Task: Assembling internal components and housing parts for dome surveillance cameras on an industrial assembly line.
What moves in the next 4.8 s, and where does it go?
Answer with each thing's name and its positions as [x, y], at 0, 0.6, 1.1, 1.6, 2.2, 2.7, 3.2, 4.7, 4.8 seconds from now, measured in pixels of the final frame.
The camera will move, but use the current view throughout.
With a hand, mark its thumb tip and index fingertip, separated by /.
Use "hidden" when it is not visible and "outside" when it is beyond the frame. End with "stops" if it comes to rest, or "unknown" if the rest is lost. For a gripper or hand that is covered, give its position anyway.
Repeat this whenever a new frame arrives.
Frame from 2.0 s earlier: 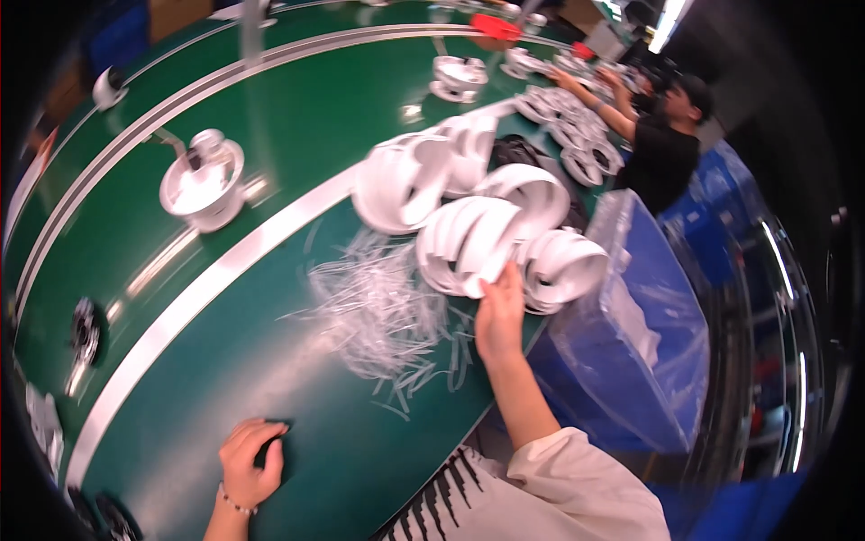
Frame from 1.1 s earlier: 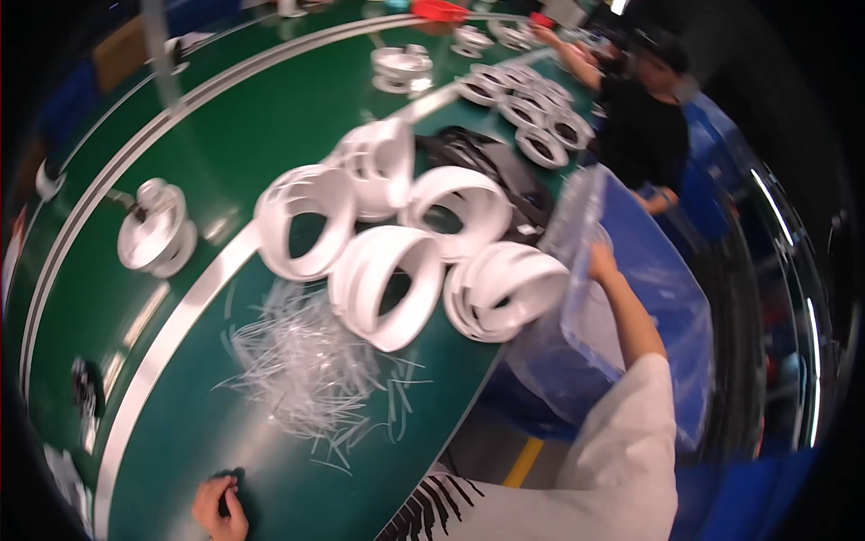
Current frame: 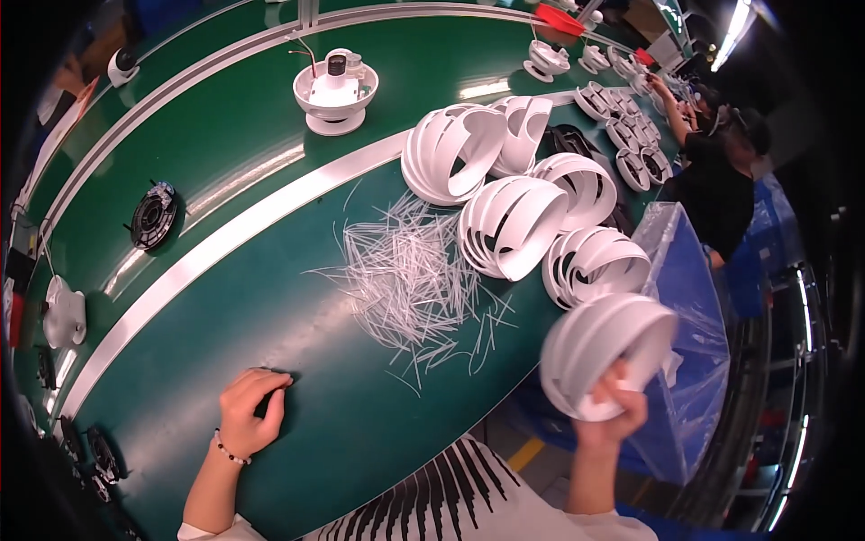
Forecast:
stack of white housing rings: [605, 354] [549, 316] [529, 326] stops
black disc with circuit board: [154, 215] [154, 215] [189, 195] [204, 219] [153, 400] [160, 400] [165, 392] [211, 442] [210, 441]
white housing ring: hidden hidden hidden hidden [279, 401] [254, 403] [238, 381] [206, 450] [206, 448]
left hand: [277, 390]/[283, 382] [279, 400]/[283, 388] [188, 195]/[161, 181] [183, 187]/[176, 179] [137, 366]/[136, 355] [144, 371]/[143, 351] [169, 377]/[145, 351] [176, 386]/[220, 361] [180, 393]/[218, 363]
right hand: [627, 390]/[627, 367] [552, 342]/[592, 321] [594, 313]/[629, 281] unknown

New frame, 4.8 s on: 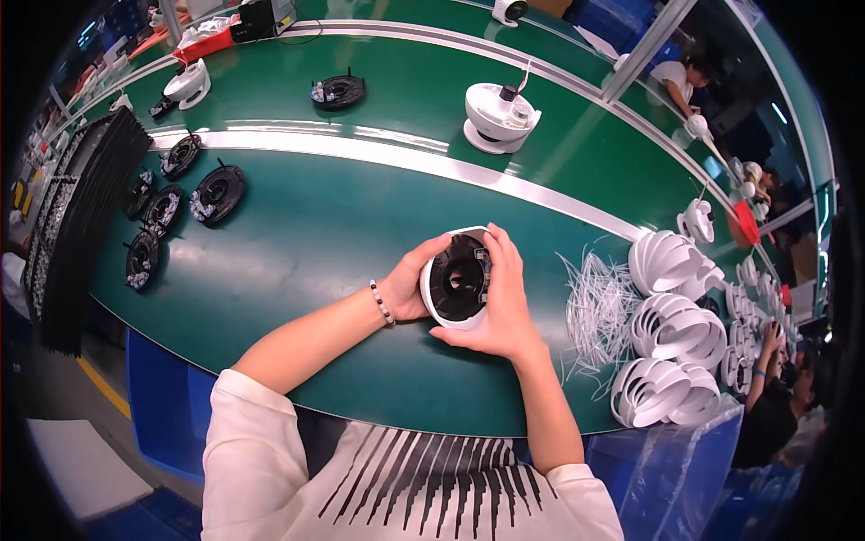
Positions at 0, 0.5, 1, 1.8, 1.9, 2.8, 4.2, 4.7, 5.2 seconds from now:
black disc with circuit board: [459, 279] [475, 261] [510, 114] [549, 123] stops
white housing ring: [459, 279] [478, 261] [518, 114] [550, 123] stops
black disc with circuit board: [338, 92] [338, 92] [338, 92] [338, 92] [338, 92] [450, 135] [478, 277] [489, 265] [494, 265]
white housing ring: hidden hidden hidden [685, 384] [695, 399] [485, 310] [504, 264] [493, 265] [494, 273]
left hand: [444, 232]/[481, 246] [434, 235]/[470, 238] [453, 93]/[465, 101] [397, 61]/[397, 50] [378, 61]/[376, 47] [454, 115]/[437, 109] [464, 223]/[498, 249] [456, 222]/[504, 263] [466, 225]/[511, 268]
right hand: [441, 329]/[490, 232] [440, 319]/[504, 242] [679, 418]/[687, 409] [699, 395]/[707, 383] [714, 401]/[722, 393] [503, 319]/[543, 278] [478, 328]/[547, 240] [467, 329]/[527, 242] [480, 337]/[525, 240]

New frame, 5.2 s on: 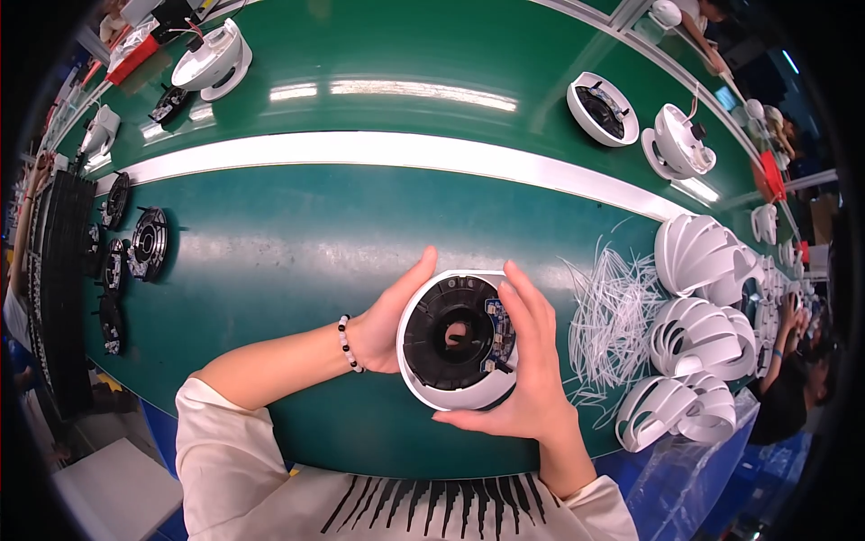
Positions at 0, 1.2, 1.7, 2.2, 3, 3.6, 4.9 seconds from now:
black disc with circuit board: [457, 333] [528, 96] [562, 49] stops
white housing ring: [459, 339] [528, 94] [564, 49] stops
black disc with circuit board: [169, 104] [169, 104] [169, 104] [169, 104] [258, 64] [265, 88] [512, 301]
white housing ring: hidden [684, 427] [660, 412] [596, 404] [424, 364] [470, 369] [537, 315]
left hand: [427, 244]/[497, 291] [395, 51]/[417, 54] [438, 47]/[432, 39] [137, 140]/[139, 129] [266, 47]/[253, 32] [263, 85]/[264, 76] [483, 352]/[473, 250]
right hand: [449, 404]/[508, 283] [657, 435]/[688, 429] [650, 413]/[667, 408] [702, 409]/[727, 409] [457, 420]/[473, 393] [525, 366]/[520, 354] [488, 365]/[609, 269]

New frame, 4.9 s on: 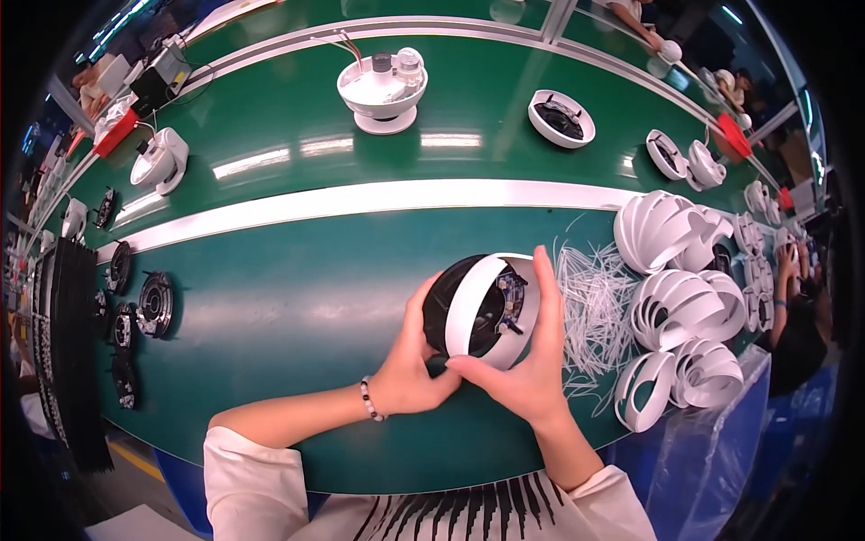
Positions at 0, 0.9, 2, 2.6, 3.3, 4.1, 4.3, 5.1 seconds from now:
black disc with circuit board: [472, 306] [448, 336] [423, 211] [378, 96] hidden hidden hidden hidden
white housing ring: [493, 312] [450, 342] [428, 208] [381, 97] hidden hidden hidden hidden
black disc with circuit board: [155, 304] [155, 304] [155, 304] [155, 304] [155, 304] [219, 240] [240, 230] [263, 257]
white housing ring: hidden hidden hidden [639, 378] [549, 378] [386, 358] [360, 370] [344, 340]
left hand: [457, 356]/[429, 269] [407, 281]/[469, 298] [384, 201]/[420, 194] [352, 119]/[320, 110] [175, 225]/[155, 207] [219, 236]/[216, 223] [242, 239]/[239, 225] [276, 281]/[254, 233]
right hand: [457, 362]/[548, 258] [426, 400]/[488, 285] [489, 410]/[575, 349] [628, 390]/[632, 388] [678, 396]/[674, 390] [368, 384]/[375, 332] [368, 410]/[353, 330] [354, 393]/[335, 303]

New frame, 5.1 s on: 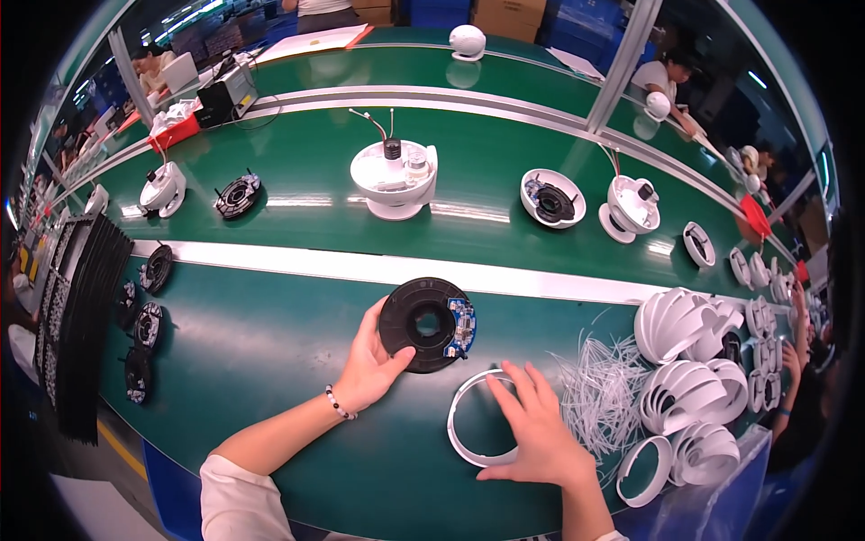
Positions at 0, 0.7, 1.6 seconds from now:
black disc with circuit board: [427, 325] [468, 379] [434, 375]
white housing ring: [492, 418] [488, 375] [445, 381]
left hand: [414, 351]/[396, 294] [456, 424]/[482, 358] [394, 321]/[461, 346]
right hand: [488, 470]/[493, 382] [455, 419]/[535, 342] [427, 439]/[501, 342]

